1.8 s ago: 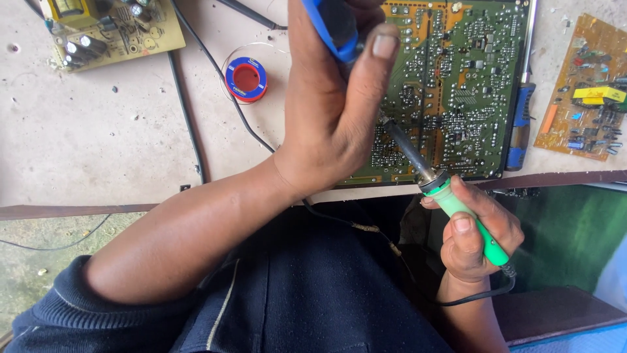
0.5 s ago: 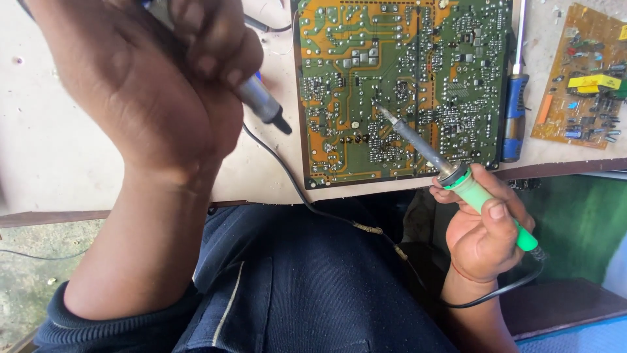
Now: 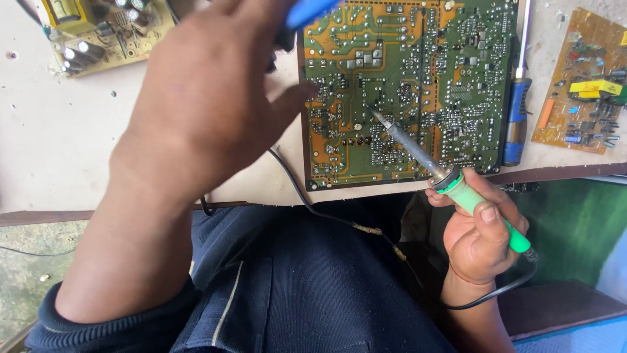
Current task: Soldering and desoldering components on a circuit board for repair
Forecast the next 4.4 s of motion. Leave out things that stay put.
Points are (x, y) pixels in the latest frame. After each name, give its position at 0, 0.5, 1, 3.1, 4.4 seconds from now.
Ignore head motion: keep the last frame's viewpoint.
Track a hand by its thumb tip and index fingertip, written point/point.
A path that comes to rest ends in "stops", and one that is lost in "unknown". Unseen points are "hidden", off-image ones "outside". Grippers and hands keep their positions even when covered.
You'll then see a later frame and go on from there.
blue and silver desoldering pump: (279, 37) (301, 67) (300, 68) (244, 46) (295, 34)
left hand: (311, 88)/(293, 28) (317, 131)/(318, 18) (319, 130)/(314, 22) outside/(285, 27) (324, 7)/(313, 26)
right hand: (482, 210)/(470, 176) (472, 214)/(466, 181) (468, 214)/(463, 185) stops

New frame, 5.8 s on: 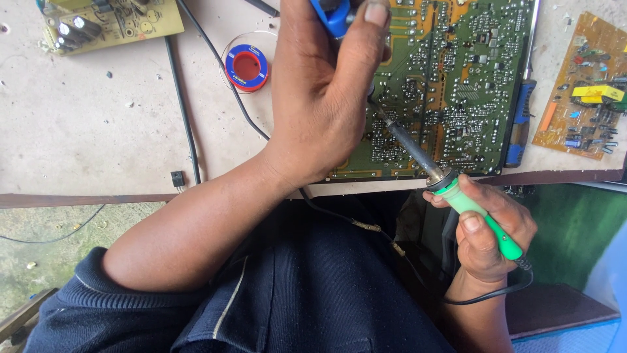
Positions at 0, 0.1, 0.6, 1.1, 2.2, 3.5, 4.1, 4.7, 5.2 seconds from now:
green-handled soldering iron: (446, 184) (445, 186) (470, 186) (482, 178) (458, 182) (455, 184) (495, 183) (523, 175) (545, 169)
blue and silver desoldering pump: (341, 24) (351, 39) (315, 21) (177, 44) (300, 47) (299, 50) (301, 52) (296, 55) (294, 56)
left hand: (374, 12)/(360, 15) (386, 28)/(377, 23) (358, 10)/outside outside/(136, 34) (307, 98)/(300, 22) (302, 93)/(296, 20) (313, 105)/(308, 12) (311, 107)/(300, 1) (312, 97)/(297, 17)
right hand: (467, 212)/(462, 179) (466, 213)/(462, 180) (502, 219)/(498, 179) (517, 212)/(505, 168) (488, 211)/(477, 173) (478, 215)/(475, 181) (526, 210)/(520, 174) unknown

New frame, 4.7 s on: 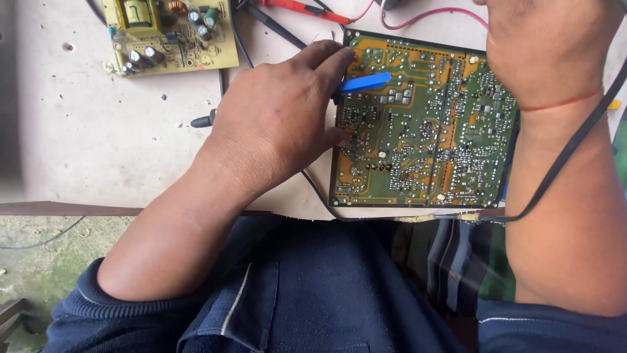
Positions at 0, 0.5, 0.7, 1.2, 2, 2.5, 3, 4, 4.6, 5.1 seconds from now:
green-handled soldering iron: (522, 207) (540, 203) (547, 201) (469, 212) (465, 213) (464, 213) (462, 214) (464, 212) (467, 210) (455, 220)
left hand: (346, 136)/(349, 48) (350, 128)/(345, 61) (347, 139)/(347, 58) (344, 137)/(352, 60) (335, 123)/(353, 61) (343, 134)/(357, 53) (339, 128)/(355, 51) (343, 136)/(356, 55) stops

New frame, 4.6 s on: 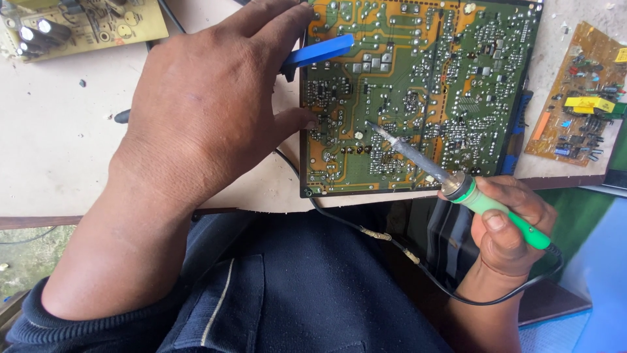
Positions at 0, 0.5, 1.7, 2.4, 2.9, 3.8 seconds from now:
green-handled soldering iron: (461, 189) (447, 203) (435, 210) (435, 208) stops
blue and silver desoldering pump: (289, 64) (291, 64) (251, 41) (328, 57) (351, 68) (396, 102)
left hand: (307, 116)/(314, 10) (306, 115)/(314, 7) (307, 45)/(259, 32) (363, 37)/(342, 10) (390, 54)/(371, 33) (441, 115)/(437, 97)
right hand: (488, 215)/(485, 184) (471, 232)/(469, 203) (454, 238)/(454, 215) (455, 236)/(455, 213) (455, 236)/(455, 210) (457, 235)/(458, 207)

